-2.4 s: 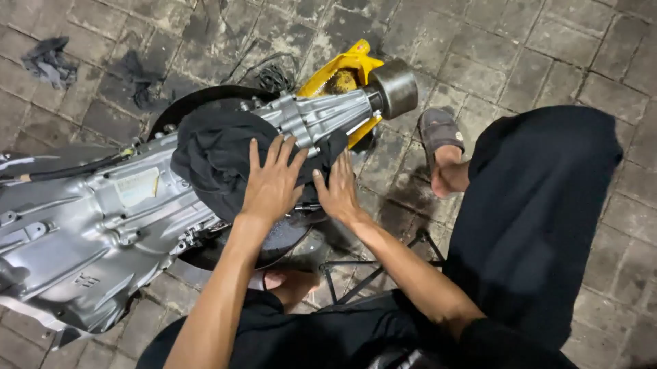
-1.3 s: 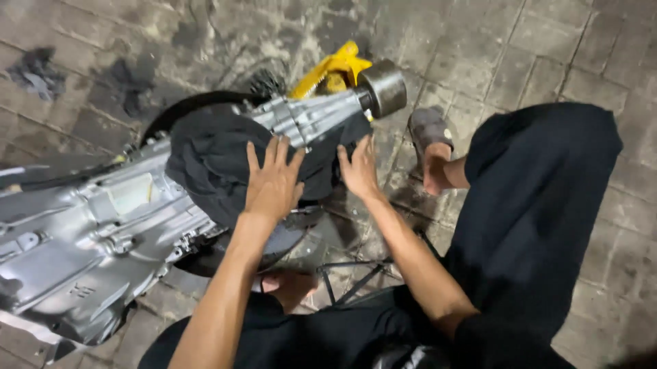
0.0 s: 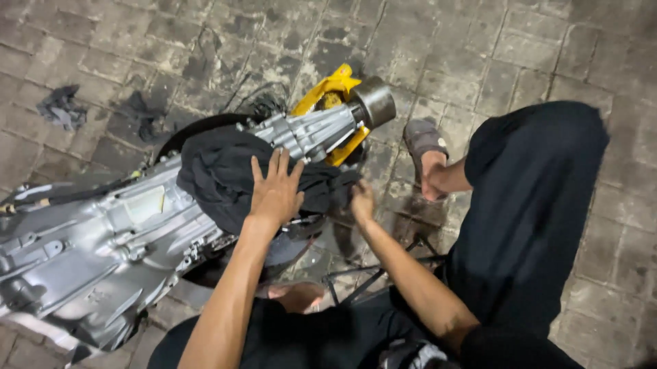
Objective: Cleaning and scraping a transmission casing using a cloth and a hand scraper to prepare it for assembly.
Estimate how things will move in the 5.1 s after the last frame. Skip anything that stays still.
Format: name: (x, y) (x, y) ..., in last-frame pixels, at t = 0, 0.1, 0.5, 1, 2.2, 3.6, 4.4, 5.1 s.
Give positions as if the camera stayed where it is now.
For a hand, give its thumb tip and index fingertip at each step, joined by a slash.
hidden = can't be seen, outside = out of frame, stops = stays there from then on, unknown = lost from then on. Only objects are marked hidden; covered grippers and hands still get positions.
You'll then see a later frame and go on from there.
left hand: (300, 195)/(300, 166) (300, 195)/(300, 167) (317, 169)/(307, 149) (318, 151)/(308, 171) (295, 207)/(290, 197) (306, 245)/(304, 230) (301, 244)/(303, 243) (316, 236)/(315, 227)
right hand: (355, 185)/(361, 179) (373, 182)/(374, 178) (387, 151)/(360, 140) (355, 185)/(351, 177) (336, 159)/(349, 150) (328, 140)/(340, 132) (304, 180)/(318, 159) (325, 180)/(339, 160)

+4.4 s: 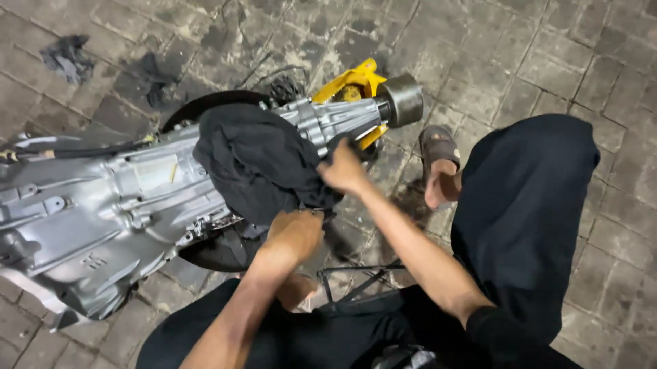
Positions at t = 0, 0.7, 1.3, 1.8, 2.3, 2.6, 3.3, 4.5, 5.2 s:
left hand: (314, 230)/(315, 229) (330, 224)/(328, 215) (326, 231)/(322, 223) (320, 236)/(319, 234) (317, 234)/(316, 233) (331, 235)/(326, 240) (335, 238)/(330, 241) (344, 235)/(345, 239) (350, 231)/(346, 240)
right hand: (322, 166)/(337, 147) (343, 168)/(359, 150) (323, 180)/(331, 160) (329, 170)/(335, 155) (346, 157)/(362, 148) (338, 177)/(345, 163) (333, 174)/(344, 152) (332, 173)/(348, 155) (343, 176)/(358, 158)

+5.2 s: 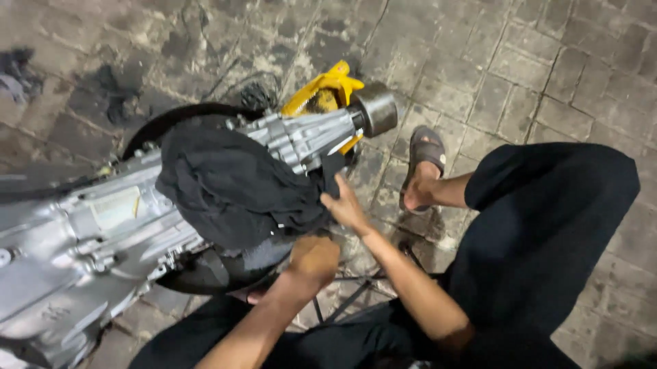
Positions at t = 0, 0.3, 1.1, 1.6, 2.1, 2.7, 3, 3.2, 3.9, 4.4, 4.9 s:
left hand: (332, 254)/(328, 264) (328, 252)/(326, 262) (327, 263)/(329, 259) (326, 259)/(329, 262) (325, 264)/(324, 273) (319, 274)/(320, 275) (323, 257)/(320, 263) (324, 257)/(320, 261) (319, 260)/(318, 269) (327, 269)/(328, 270) (318, 267)/(319, 273)
right hand: (322, 195)/(337, 174) (350, 180)/(364, 172) (322, 175)/(346, 153) (327, 179)/(347, 154) (358, 172)/(354, 146) (359, 177)/(354, 143) (347, 177)/(356, 150) (340, 186)/(350, 171) (352, 165)/(356, 150) (348, 169)/(355, 146) (349, 174)/(343, 154)

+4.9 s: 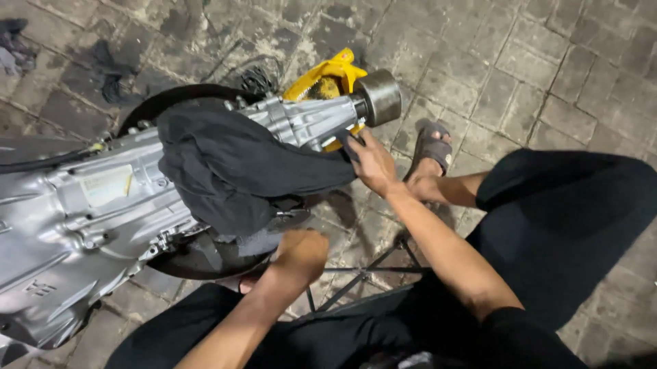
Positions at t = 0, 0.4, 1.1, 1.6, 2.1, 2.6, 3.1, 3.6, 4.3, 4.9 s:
large dark grey cloth: (238, 166) (240, 168) (243, 169) (242, 166) (245, 171) (248, 177) (250, 179) (239, 172) (241, 173) (247, 171)
left hand: (315, 252)/(316, 258) (318, 251)/(318, 263) (314, 249)/(312, 261) (313, 248)/(313, 259) (317, 244)/(315, 254) (333, 215)/(354, 191) (327, 173)/(327, 189) (302, 176)/(302, 171) (306, 198)/(306, 196) (352, 220)/(356, 206)
right hand: (351, 160)/(345, 140) (333, 174)/(331, 149) (329, 166)/(330, 154) (341, 178)/(331, 154) (332, 159)/(328, 160) (348, 215)/(346, 204) (361, 210)/(359, 199) (371, 219)/(386, 213) (354, 203)/(351, 204) (359, 198)/(361, 210)

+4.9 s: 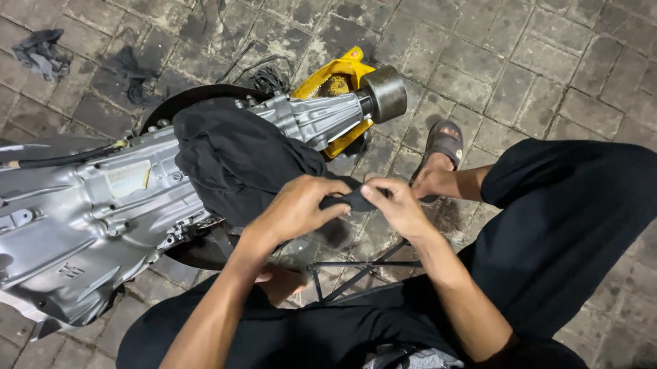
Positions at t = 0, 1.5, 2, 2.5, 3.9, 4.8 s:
left hand: (348, 211)/(353, 197) (322, 240)/(320, 245) (321, 235)/(322, 241) (318, 232)/(318, 242) (319, 232)/(318, 243) (347, 178)/(350, 180)
right hand: (358, 190)/(360, 202) (354, 141)/(341, 143) (351, 161)/(335, 141) (332, 152)/(325, 144) (336, 169)/(333, 145) (381, 177)/(374, 187)

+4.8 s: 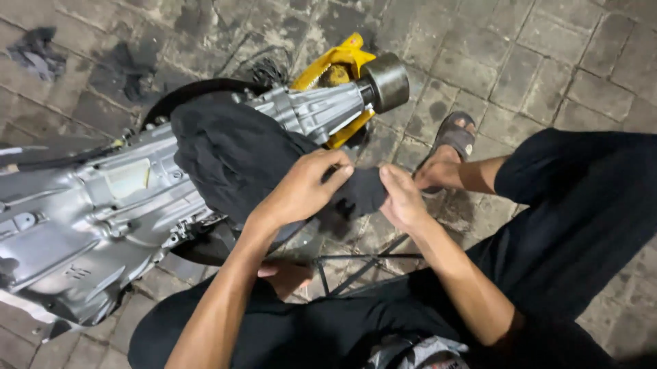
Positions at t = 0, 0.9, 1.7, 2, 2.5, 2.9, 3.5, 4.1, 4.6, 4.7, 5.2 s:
large dark grey cloth: (246, 162) (244, 164) (243, 164) (245, 163) (251, 159) (250, 159) (245, 161) (244, 162) (239, 165) (235, 162) (232, 158)
left hand: (348, 173)/(352, 175) (325, 241)/(326, 244) (329, 229)/(325, 235) (328, 229)/(329, 234) (311, 246)/(312, 248) (328, 233)/(322, 239) (323, 234)/(323, 236) (319, 223)/(320, 221) (299, 190)/(303, 164) (293, 184)/(292, 169) (295, 194)/(290, 175)
right hand: (384, 171)/(376, 181) (331, 157)/(332, 145) (326, 164)/(335, 147) (336, 158)/(334, 142) (376, 141)/(365, 127) (345, 171)/(336, 146) (320, 183)/(330, 152) (312, 194)/(320, 161) (312, 183)/(314, 160) (313, 182)/(315, 159) (315, 183)/(319, 156)

